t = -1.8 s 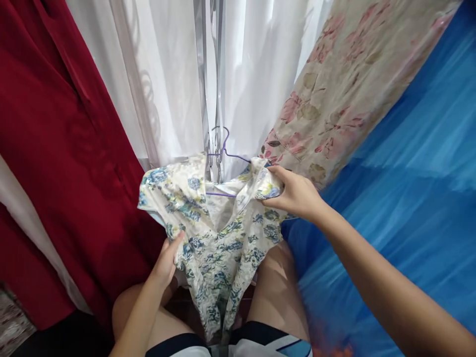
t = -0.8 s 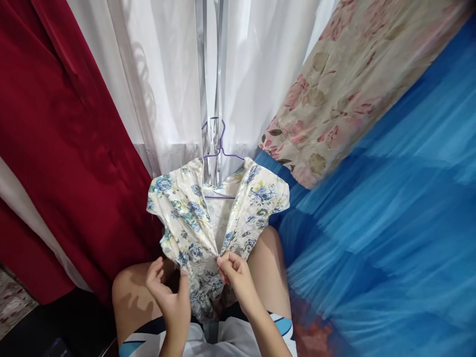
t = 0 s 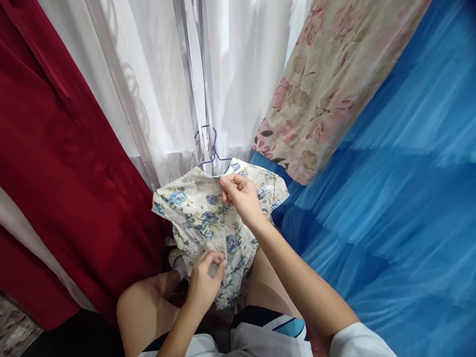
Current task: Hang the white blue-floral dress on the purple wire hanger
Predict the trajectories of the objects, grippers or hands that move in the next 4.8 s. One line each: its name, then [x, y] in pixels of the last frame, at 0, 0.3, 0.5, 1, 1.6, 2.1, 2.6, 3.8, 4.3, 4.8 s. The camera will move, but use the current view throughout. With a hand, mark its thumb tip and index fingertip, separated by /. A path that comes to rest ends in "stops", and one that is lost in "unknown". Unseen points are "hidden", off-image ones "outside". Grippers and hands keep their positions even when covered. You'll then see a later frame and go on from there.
white blue-floral dress: [217, 228] [218, 233] [219, 223] [233, 218] [242, 255] [231, 291] [233, 256] [226, 230] [227, 228] [217, 220]
left hand: [223, 260]/[225, 261] [213, 190]/[216, 180] [207, 173]/[209, 176] [184, 205]/[183, 214] [239, 228]/[243, 231] [219, 281]/[227, 282] [178, 262]/[184, 263] [180, 179]/[181, 176] [174, 182]/[176, 178] [152, 189]/[153, 187]
right hand: [220, 177]/[222, 186] [223, 179]/[227, 190] [223, 187]/[229, 196] [237, 210]/[240, 219] [238, 253]/[234, 245] [233, 286]/[222, 275] [251, 215]/[252, 217] [262, 184]/[261, 174] unknown

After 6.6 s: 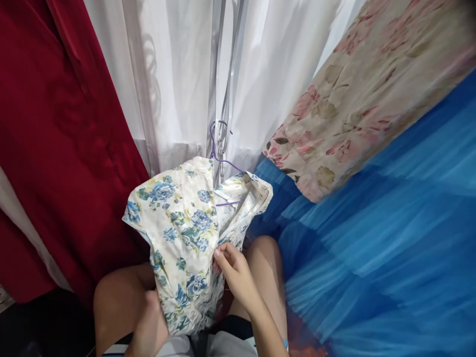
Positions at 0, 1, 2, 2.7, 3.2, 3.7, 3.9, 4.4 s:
white blue-floral dress: [193, 238] [207, 226] [216, 209] [217, 288] [241, 241] [216, 231] [213, 217] [209, 227]
left hand: [180, 286]/[179, 271] [209, 270]/[209, 277] [143, 193]/[144, 195] [225, 261]/[231, 248] [223, 256]/[219, 261] [169, 237]/[168, 236] [156, 197]/[158, 191] [173, 165]/[169, 154]
right hand: [218, 251]/[218, 259] [218, 169]/[215, 182] [208, 216]/[212, 225] [219, 259]/[218, 262] [259, 178]/[262, 180] [244, 177]/[235, 170] [242, 178]/[235, 174] [265, 182]/[252, 185]

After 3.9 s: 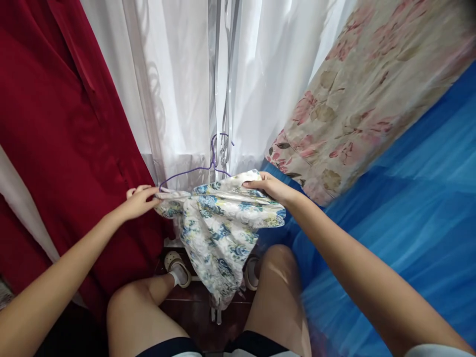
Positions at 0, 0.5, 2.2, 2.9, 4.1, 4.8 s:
white blue-floral dress: [219, 226] [216, 237] [218, 253] [214, 243] [222, 235] [229, 242]
purple wire hanger: [212, 175] [212, 175] [227, 184] [233, 176] stops
left hand: [162, 208]/[164, 202] [177, 177]/[173, 167] [197, 260]/[192, 247] [214, 298]/[202, 273] [223, 282]/[229, 291] [230, 189]/[231, 193]
right hand: [245, 186]/[238, 182] [268, 188]/[255, 192] [269, 218]/[261, 176] [234, 273]/[233, 281] [236, 210]/[237, 222] [233, 195]/[235, 203]

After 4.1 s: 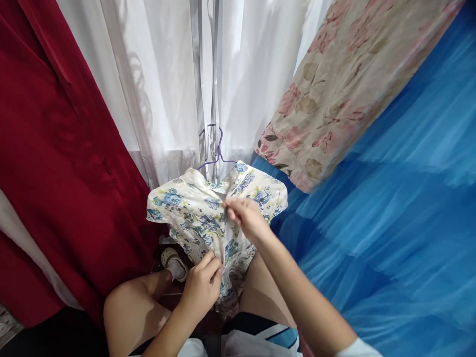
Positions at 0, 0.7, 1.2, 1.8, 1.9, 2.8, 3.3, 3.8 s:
white blue-floral dress: [214, 226] [220, 231] [223, 226] [215, 231] [215, 231] [244, 245] [221, 292] [222, 274]
left hand: [217, 270]/[223, 278] [219, 181]/[221, 185] [209, 180]/[210, 183] [214, 185]/[216, 189] [215, 183]/[215, 188] [214, 222]/[218, 228] [223, 259]/[218, 229] [194, 266]/[195, 267]
right hand: [226, 201]/[227, 213] [222, 186]/[225, 195] [219, 195]/[220, 200] [218, 188]/[221, 197] [218, 189]/[220, 198] [259, 243]/[263, 256] [225, 261]/[218, 253] [241, 251]/[243, 254]

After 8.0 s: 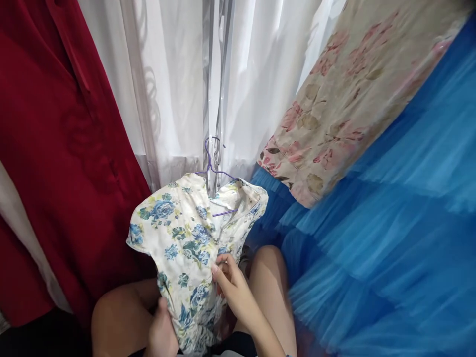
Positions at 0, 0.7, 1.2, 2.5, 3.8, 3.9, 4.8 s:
white blue-floral dress: [195, 250] [197, 251] [201, 241] [198, 239] [215, 232] [216, 239] [226, 292]
right hand: [214, 265]/[215, 268] [217, 275]/[222, 288] [215, 279]/[221, 292] [209, 186]/[206, 195] [219, 242]/[221, 250] [223, 245]/[224, 252] [250, 247]/[252, 253]

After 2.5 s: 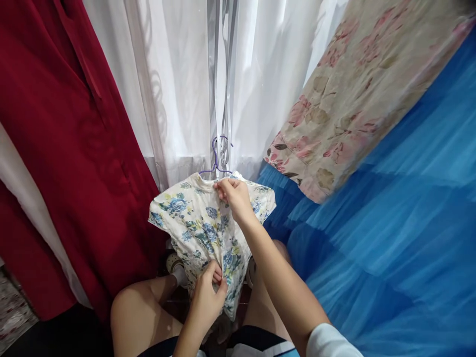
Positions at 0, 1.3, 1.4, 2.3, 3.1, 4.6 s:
white blue-floral dress: [210, 236] [226, 229] [227, 235] [241, 286] [214, 241] [163, 265]
purple wire hanger: [216, 174] [216, 174] [216, 174] [216, 174] [216, 174] [156, 200]
left hand: [223, 279]/[222, 280] [154, 209]/[157, 214] [170, 218]/[172, 220] [220, 292]/[220, 286] [167, 225]/[166, 223] [184, 167]/[191, 193]
right hand: [219, 183]/[216, 193] [230, 239]/[233, 246] [235, 241]/[235, 248] [262, 242]/[264, 248] [238, 182]/[232, 178] [225, 238]/[223, 198]

